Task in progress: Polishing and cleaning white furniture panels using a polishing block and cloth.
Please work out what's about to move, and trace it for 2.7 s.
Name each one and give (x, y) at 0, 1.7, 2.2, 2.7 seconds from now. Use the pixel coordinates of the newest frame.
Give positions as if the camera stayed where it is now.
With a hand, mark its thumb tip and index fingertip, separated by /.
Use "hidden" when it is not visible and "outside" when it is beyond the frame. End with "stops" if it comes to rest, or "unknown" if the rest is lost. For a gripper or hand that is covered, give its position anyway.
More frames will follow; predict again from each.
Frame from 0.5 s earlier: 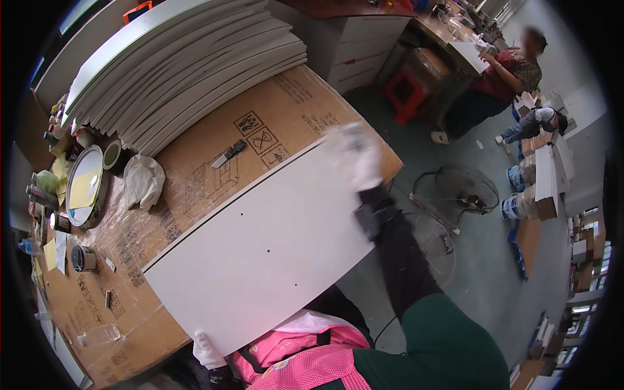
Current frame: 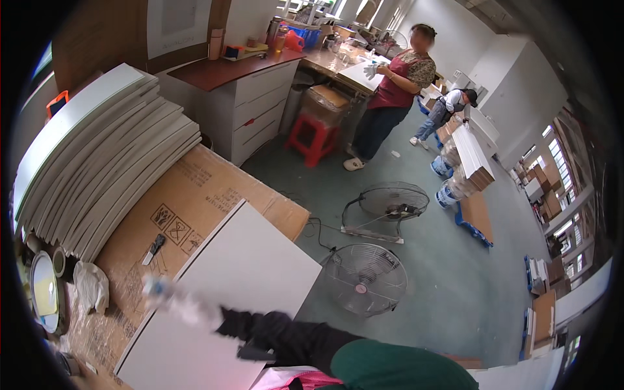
small white and blue polishing block: (156, 289) (221, 230) outside outside
right hand: (184, 292)/(155, 278) (222, 224)/(208, 227) outside outside

